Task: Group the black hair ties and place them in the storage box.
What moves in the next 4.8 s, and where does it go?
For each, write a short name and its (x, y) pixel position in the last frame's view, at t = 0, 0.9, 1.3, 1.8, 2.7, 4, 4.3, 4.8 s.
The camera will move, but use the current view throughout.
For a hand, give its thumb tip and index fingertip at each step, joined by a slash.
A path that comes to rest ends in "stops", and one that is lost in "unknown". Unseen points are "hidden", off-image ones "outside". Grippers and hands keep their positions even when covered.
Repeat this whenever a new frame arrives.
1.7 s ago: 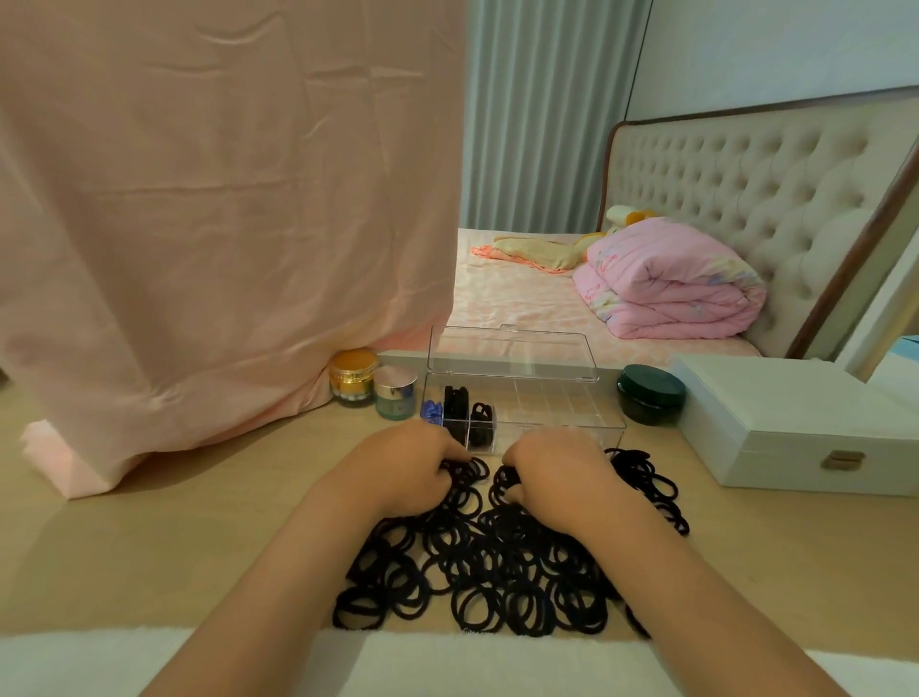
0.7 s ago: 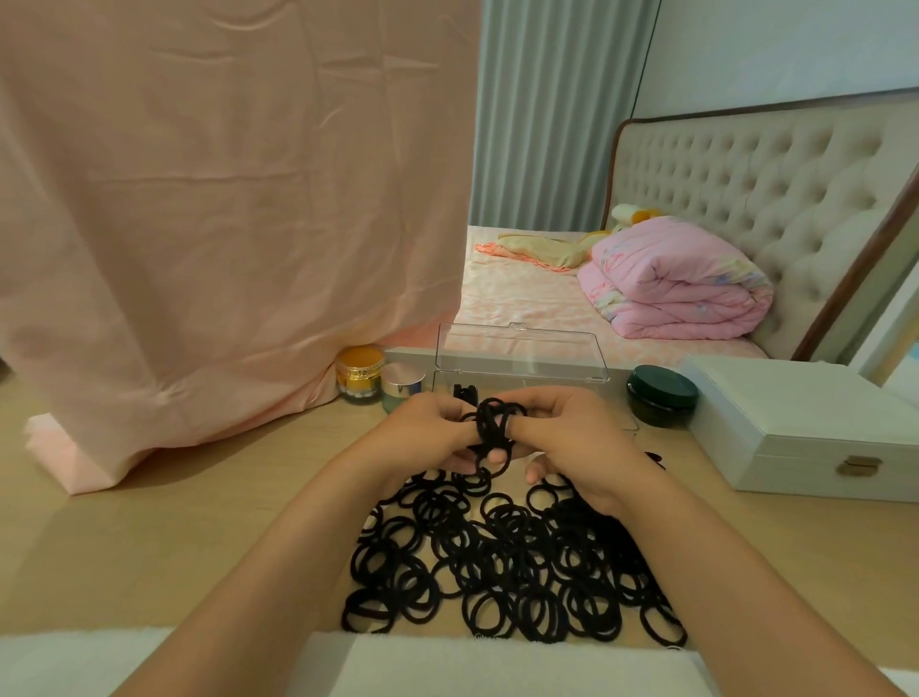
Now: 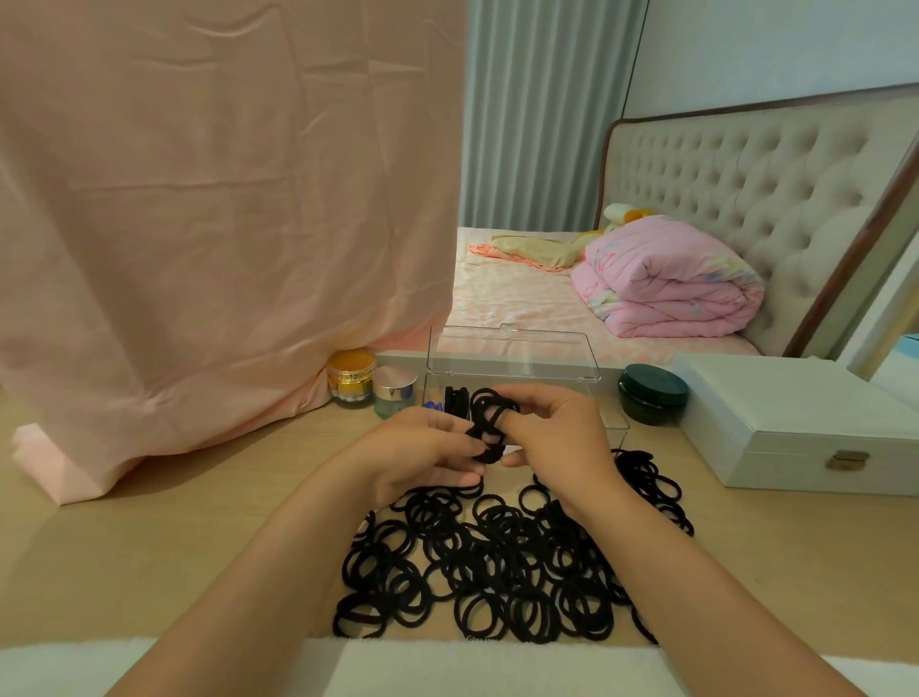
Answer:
bunch of black hair ties: (488, 424) (493, 447) (497, 437) (482, 380) (476, 397) (484, 399) stops
bunch of black hair ties: hidden hidden hidden hidden hidden (559, 494) (522, 483) (518, 450)
left hand: (485, 453)/(494, 446) (487, 455)/(501, 441) (498, 443)/(493, 405) (451, 400)/(456, 369) (472, 415)/(476, 382) (552, 523)/(559, 485) (502, 487)/(516, 458) (499, 456)/(508, 437)
right hand: (489, 410)/(485, 389) (493, 448)/(491, 420) (495, 434)/(488, 433) (477, 368)/(488, 370) (501, 384)/(474, 383) (576, 525)/(556, 459) (546, 498)/(516, 466) (504, 437)/(498, 430)

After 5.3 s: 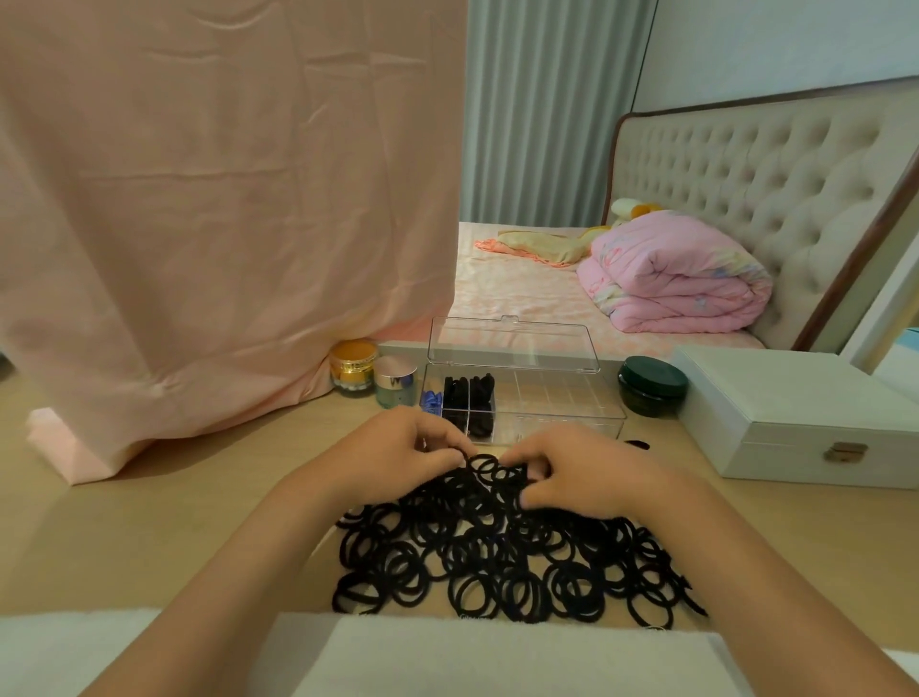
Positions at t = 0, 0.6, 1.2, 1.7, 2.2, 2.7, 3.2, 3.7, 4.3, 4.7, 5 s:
bunch of black hair ties: (495, 470) (521, 452) (477, 463) (503, 459) (496, 443) (525, 469) (511, 516) (494, 453) (478, 461) (489, 439) (511, 387)
left hand: (464, 454)/(484, 453) (482, 459)/(476, 462) (488, 462)/(484, 452) (458, 445)/(469, 435) (483, 422)/(495, 443) (459, 441)/(458, 443) (462, 442)/(460, 444) (503, 435)/(505, 446) (480, 440)/(491, 448) (494, 439)/(488, 418) (495, 349)/(498, 358)
right hand: (517, 493)/(488, 461) (521, 456)/(514, 461) (472, 461)/(473, 438) (504, 458)/(486, 446) (496, 442)/(484, 429) (505, 466)/(493, 458) (510, 523)/(493, 517) (496, 450)/(491, 442) (481, 456)/(486, 425) (487, 438)/(482, 425) (511, 379)/(508, 374)

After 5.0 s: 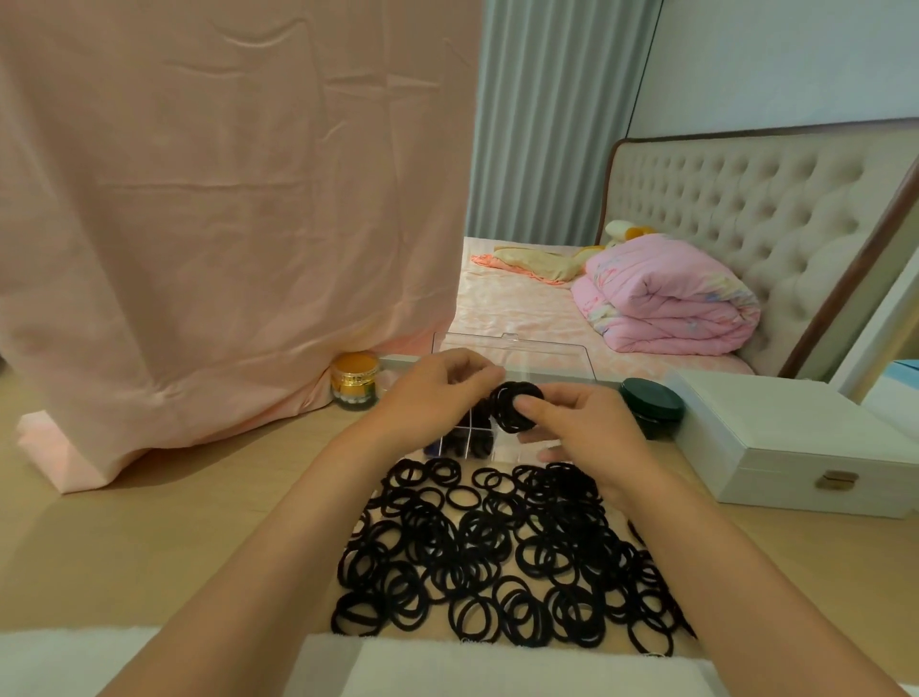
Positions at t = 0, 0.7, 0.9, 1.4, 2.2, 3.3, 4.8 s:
bunch of black hair ties: (515, 407) (506, 417) (507, 430) (501, 432) hidden hidden (519, 420)
bunch of black hair ties: hidden hidden hidden hidden hidden (556, 447) (521, 462)
left hand: (502, 370)/(503, 378) (486, 413)/(485, 377) (486, 414)/(489, 382) (490, 416)/(495, 383) (547, 451)/(558, 450) (530, 444)/(539, 452) (525, 457)/(515, 466)
right hand: (516, 399)/(513, 394) (508, 403)/(521, 390) (506, 411)/(515, 413) (505, 435)/(504, 442) (579, 446)/(554, 444) (575, 441)/(567, 442) (559, 528)/(552, 491)

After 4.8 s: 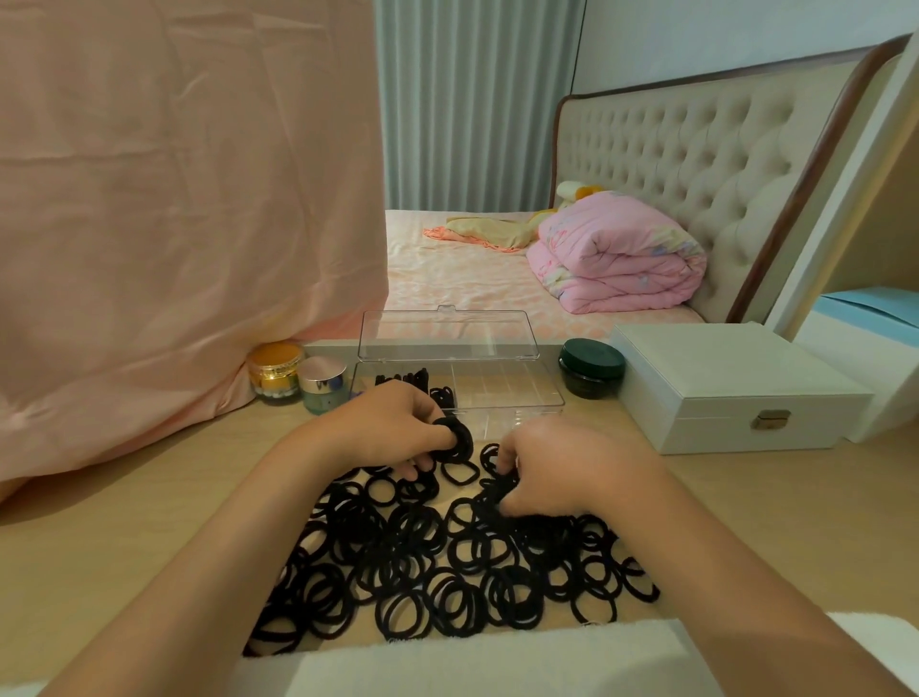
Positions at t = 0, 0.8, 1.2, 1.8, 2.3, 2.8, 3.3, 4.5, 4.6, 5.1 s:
bunch of black hair ties: (454, 440) (479, 431) (479, 432) (492, 415) (487, 417) (476, 430) (435, 421) (445, 362) (438, 377) (441, 384)
left hand: (456, 435)/(448, 445) (468, 430)/(478, 440) (480, 431)/(484, 436) (430, 409)/(434, 408) (464, 377)/(481, 411) (469, 434)/(469, 422) (430, 420)/(430, 412) (398, 376)/(399, 347) (409, 397)/(409, 356) (409, 404)/(409, 363)
right hand: (498, 504)/(492, 466) (478, 436)/(469, 413) (480, 435)/(475, 419) (489, 419)/(479, 410) (486, 423)/(472, 414) (462, 434)/(463, 429) (508, 500)/(485, 462) (427, 354)/(440, 354) (423, 369)/(439, 374) (440, 372)/(453, 373)

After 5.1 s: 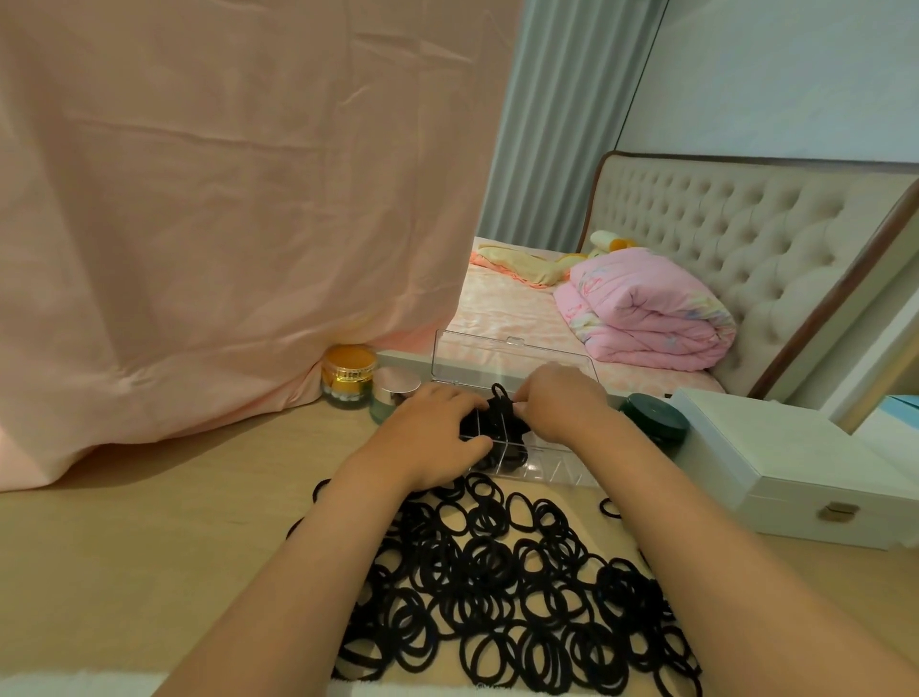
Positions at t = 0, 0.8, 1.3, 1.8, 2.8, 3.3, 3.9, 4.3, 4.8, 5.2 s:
bunch of black hair ties: hidden hidden hidden hidden hidden hidden (542, 511) (474, 459) (475, 470) (510, 482)
pile of loose black hair ties: (514, 586) (514, 586) (514, 586) (505, 569) (506, 568) (510, 572) (500, 577) stops
left hand: (489, 433)/(488, 391) (505, 439)/(503, 386) (507, 433)/(504, 387) (682, 618)/(665, 524) (563, 680)/(528, 523) (532, 538)/(534, 490) (569, 525)/(566, 503) (486, 452)/(482, 467) (475, 458)/(480, 466) (502, 465)/(514, 480)
right hand: (512, 404)/(521, 407) (506, 443)/(505, 452) (536, 435)/(517, 405) (645, 526)/(645, 488) (585, 589)/(578, 503) (569, 511)/(551, 497) (546, 520)/(549, 518) (539, 537)/(506, 496) (545, 468)/(542, 481) (525, 490)/(529, 512)

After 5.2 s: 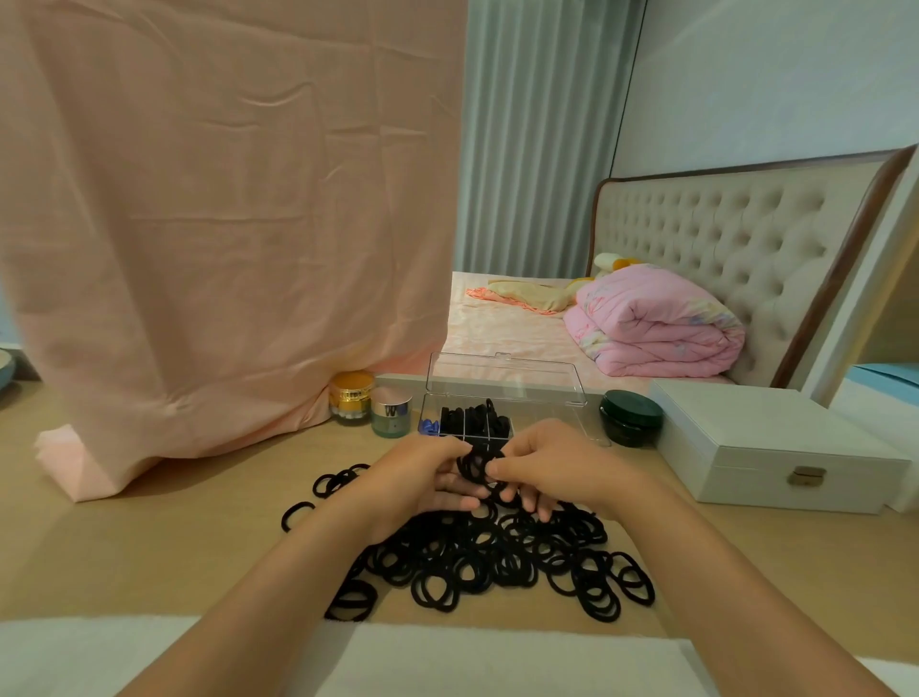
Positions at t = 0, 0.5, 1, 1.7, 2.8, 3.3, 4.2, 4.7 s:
bunch of black hair ties: (478, 463) (446, 461) (447, 470) (481, 464) (516, 429) (504, 405) (521, 444) (521, 444)
left hand: (470, 449)/(486, 464) (459, 462)/(459, 461) (456, 468)/(458, 468) (487, 460)/(489, 458) (511, 408)/(515, 414) (501, 399)/(498, 381) (494, 444)/(496, 400) (520, 438)/(522, 422)
right hand: (490, 466)/(495, 486) (506, 471)/(498, 458) (508, 486)/(507, 489) (477, 463)/(483, 437) (515, 426)/(510, 417) (505, 398)/(500, 399) (535, 404)/(519, 401) (555, 431)/(526, 432)

